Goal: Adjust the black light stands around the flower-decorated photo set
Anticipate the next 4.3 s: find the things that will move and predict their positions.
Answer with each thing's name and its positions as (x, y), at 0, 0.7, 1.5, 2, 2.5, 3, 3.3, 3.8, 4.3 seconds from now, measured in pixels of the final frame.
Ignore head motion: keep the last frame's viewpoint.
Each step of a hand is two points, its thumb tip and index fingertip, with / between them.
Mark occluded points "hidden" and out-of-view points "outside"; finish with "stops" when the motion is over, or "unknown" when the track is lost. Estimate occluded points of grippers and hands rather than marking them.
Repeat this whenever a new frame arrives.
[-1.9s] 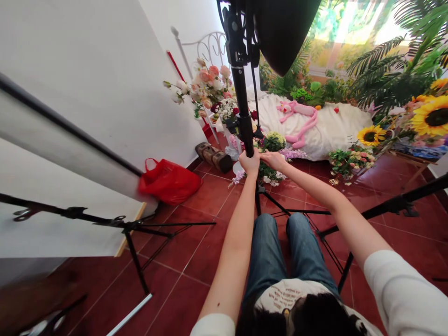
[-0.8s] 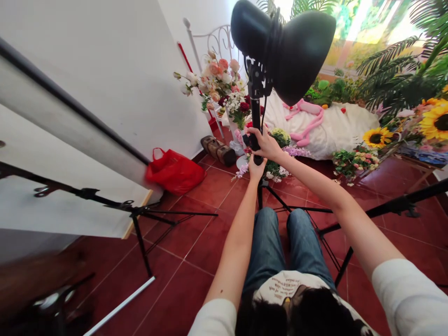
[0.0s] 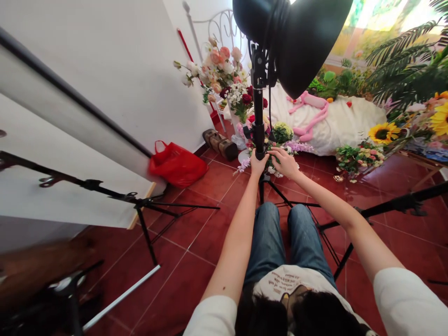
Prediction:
black light stand with dome reflector lamp: (259, 133) (259, 134) (259, 135) (259, 134) (260, 135) (258, 135) (273, 158) stops
black light stand with red-labelled LED light: (399, 203) (399, 203) (399, 203) (399, 203) (399, 203) (399, 203) (399, 203) outside outside
left hand: (269, 154)/(262, 153) (270, 154)/(262, 152) (268, 155)/(262, 153) (269, 153)/(262, 150) (270, 154)/(262, 153) (266, 162)/(257, 158) (311, 178)/(307, 171) (445, 199)/(427, 196) (445, 198)/(424, 198)
right hand: (273, 157)/(267, 149) (268, 140)/(265, 145) (263, 140)/(265, 143) (269, 143)/(260, 147) (274, 142)/(270, 147) (340, 186)/(336, 185) (407, 208)/(402, 208) (423, 219)/(409, 215) (418, 208)/(415, 211)

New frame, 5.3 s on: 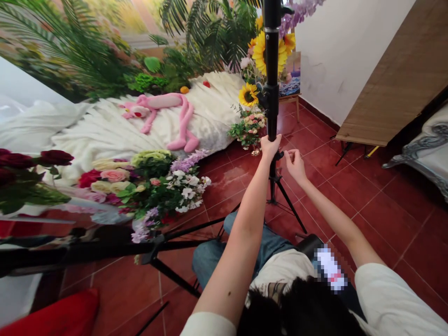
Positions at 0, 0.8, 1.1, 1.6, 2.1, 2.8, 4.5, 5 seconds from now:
black light stand with red-labelled LED light: (272, 117) (271, 111) (270, 125) (271, 130) stops
left hand: (281, 135)/(278, 142) (281, 137)/(276, 142) (280, 147)/(275, 141) (281, 147)/(276, 142) (284, 143)/(277, 144) stops

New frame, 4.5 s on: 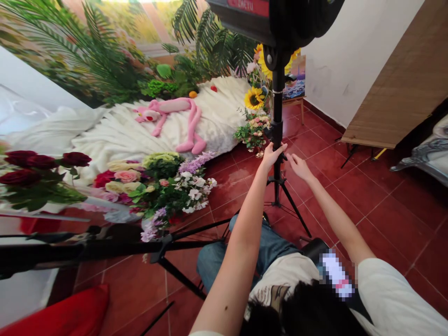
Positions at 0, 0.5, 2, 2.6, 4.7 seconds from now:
black light stand with dome reflector lamp: (109, 241) (109, 241) (109, 241) (2, 255) outside
black light stand with red-labelled LED light: (277, 133) (277, 133) (279, 157) stops
left hand: (288, 144)/(282, 146) (288, 145)/(282, 146) (84, 249)/(76, 253) (77, 251)/(78, 245) (82, 247)/(80, 245)
right hand: (284, 154)/(292, 164) (276, 158)/(288, 162) (205, 188)/(222, 191) (84, 230)/(100, 230) unknown

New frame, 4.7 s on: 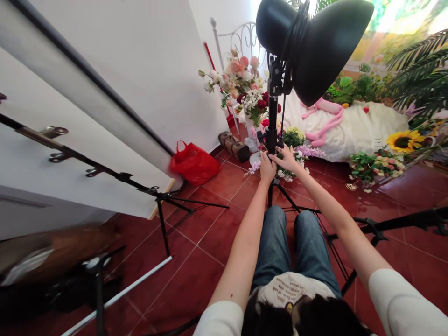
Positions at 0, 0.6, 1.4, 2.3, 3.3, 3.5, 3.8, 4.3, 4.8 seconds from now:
black light stand with dome reflector lamp: (271, 137) (272, 125) (272, 128) (272, 128) (272, 126) (272, 126) (272, 128) (272, 127) (291, 159)
left hand: (275, 155)/(271, 152) (275, 155)/(271, 150) (275, 152)/(272, 150) (275, 153)/(273, 150) (274, 153)/(271, 151) (274, 153)/(270, 151) (275, 153)/(270, 151) (276, 155)/(268, 151) (315, 194)/(306, 189)

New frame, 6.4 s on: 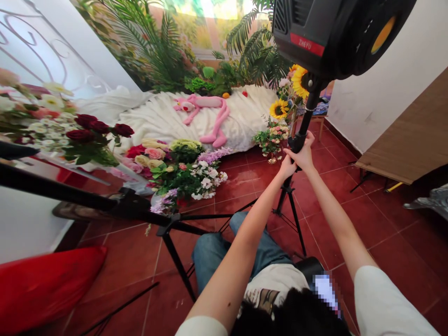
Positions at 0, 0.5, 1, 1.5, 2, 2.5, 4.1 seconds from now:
black light stand with red-labelled LED light: (298, 142) (301, 132) (303, 129) (301, 135) (301, 135) stops
right hand: (288, 148)/(303, 131) (290, 129)/(302, 117) (292, 114)/(302, 99) (301, 175)/(306, 169) (297, 163)/(300, 178) (301, 164)/(304, 176) (294, 162)/(303, 175)

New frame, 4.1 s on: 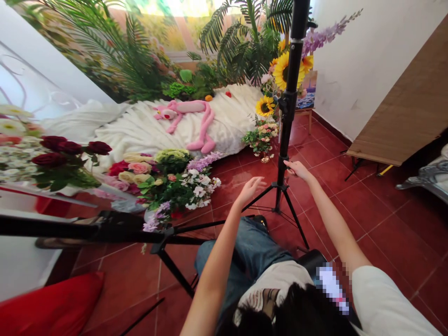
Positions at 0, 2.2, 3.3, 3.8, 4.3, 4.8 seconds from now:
black light stand with dome reflector lamp: (105, 229) outside (3, 221) outside outside (11, 220)
black light stand with red-labelled LED light: (286, 135) (264, 184) stops
left hand: (263, 177)/(265, 178) (20, 236)/(77, 224) (25, 236)/(74, 221) (24, 237)/(75, 225) (24, 233)/(69, 219) (119, 215)/(98, 228)
right hand: (283, 160)/(294, 171) (77, 221)/(103, 228) (83, 204)/(89, 215) (88, 211)/(83, 196) outside (5, 238)/outside

